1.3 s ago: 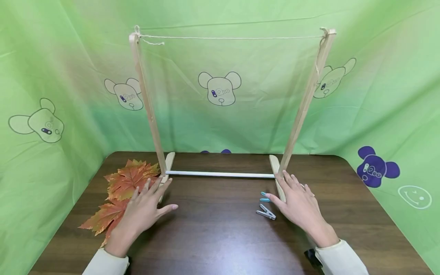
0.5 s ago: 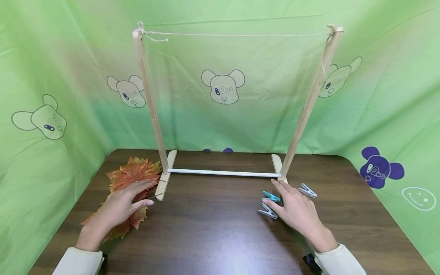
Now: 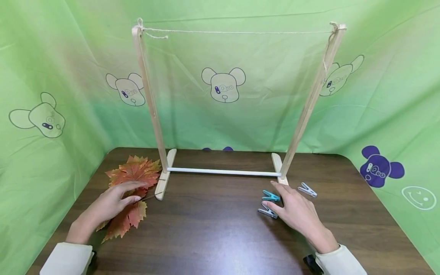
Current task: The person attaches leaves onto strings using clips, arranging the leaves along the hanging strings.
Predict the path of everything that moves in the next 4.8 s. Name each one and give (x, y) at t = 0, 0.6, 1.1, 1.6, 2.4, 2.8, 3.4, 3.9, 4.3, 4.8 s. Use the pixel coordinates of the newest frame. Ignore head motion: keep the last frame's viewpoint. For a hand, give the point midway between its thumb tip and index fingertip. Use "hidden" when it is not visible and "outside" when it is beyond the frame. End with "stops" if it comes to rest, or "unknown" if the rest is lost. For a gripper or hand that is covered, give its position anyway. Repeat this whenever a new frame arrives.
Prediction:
orange maple leaf: (129, 177) (129, 177) (129, 177) (130, 175) (130, 175) (130, 174) (130, 179) (133, 180) (136, 172) (137, 172)
left hand: (155, 190) (152, 193) (152, 194) (151, 195) (152, 195) (153, 192) (155, 184) (157, 176) (156, 167) (159, 162)
right hand: (278, 190) (277, 194) (275, 201) (275, 202) (275, 203) (275, 207) stops

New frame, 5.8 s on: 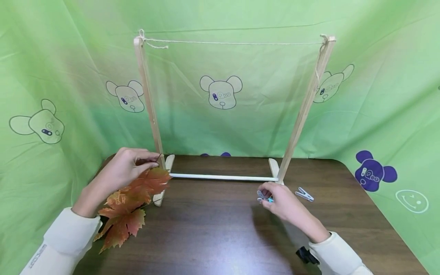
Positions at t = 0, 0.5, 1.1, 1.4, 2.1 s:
orange maple leaf: (146, 183) (157, 180) (166, 173) (172, 168) (179, 160)
pale gray-blue clothespin: (262, 196) (259, 188) (257, 176) (254, 169) (244, 151)
left hand: (171, 163) (181, 155) (188, 144) (191, 136) (194, 122)
right hand: (270, 198) (270, 190) (267, 178) (264, 169) (253, 150)

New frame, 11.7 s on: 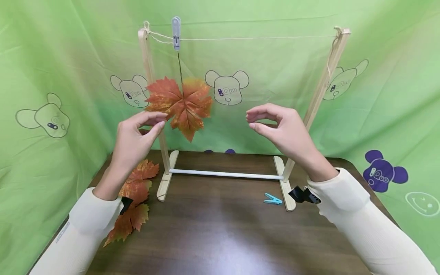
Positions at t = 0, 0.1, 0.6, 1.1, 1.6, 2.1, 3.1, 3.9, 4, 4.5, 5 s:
left hand: (178, 118) (176, 123) (174, 141) (172, 156) (172, 173) (170, 184) (169, 193) (169, 195) stops
right hand: (259, 119) (262, 124) (271, 141) (278, 156) (281, 169) (278, 180) (275, 191) (274, 196) stops

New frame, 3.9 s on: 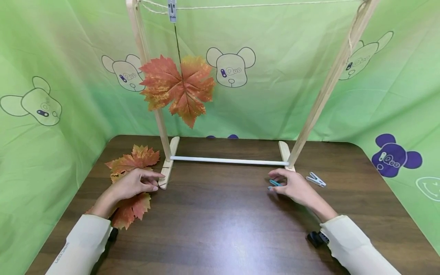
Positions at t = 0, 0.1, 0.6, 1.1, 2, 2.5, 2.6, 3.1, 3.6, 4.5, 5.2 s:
orange maple leaf: (128, 205) (128, 205) (128, 205) (128, 204) (129, 207) (131, 209) (132, 208) (136, 208) (141, 208) (154, 206) (174, 198)
turquoise clothespin: (276, 185) (276, 185) (276, 185) (275, 185) (274, 185) (274, 183) (274, 182) (272, 179) (269, 176) (266, 168) (264, 156)
left hand: (172, 183) (172, 183) (174, 184) (173, 185) (173, 189) (174, 190) (174, 190) (178, 186) (184, 184) (195, 179) (210, 166)
right hand: (280, 182) (280, 183) (281, 184) (280, 185) (282, 186) (281, 183) (281, 183) (280, 180) (277, 176) (275, 168) (274, 157)

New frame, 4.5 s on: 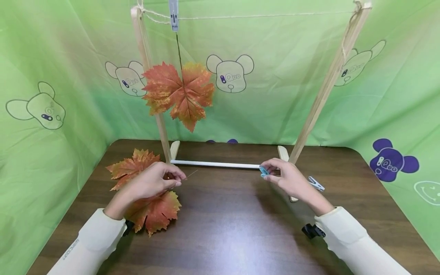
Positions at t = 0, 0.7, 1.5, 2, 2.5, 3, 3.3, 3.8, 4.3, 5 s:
orange maple leaf: (155, 207) (174, 198) (186, 189) (193, 183) (200, 174) (207, 169) (212, 164) (218, 153) (224, 144) (229, 134)
turquoise clothespin: (265, 172) (263, 160) (261, 150) (261, 145) (260, 136) (259, 128) (259, 121) (259, 111) (255, 95) (251, 81)
left hand: (195, 182) (210, 169) (217, 155) (221, 148) (227, 138) (232, 131) (235, 124) (239, 110) (242, 99) (245, 87)
right hand: (273, 172) (272, 161) (271, 149) (270, 143) (270, 135) (269, 126) (269, 119) (270, 108) (267, 91) (263, 75)

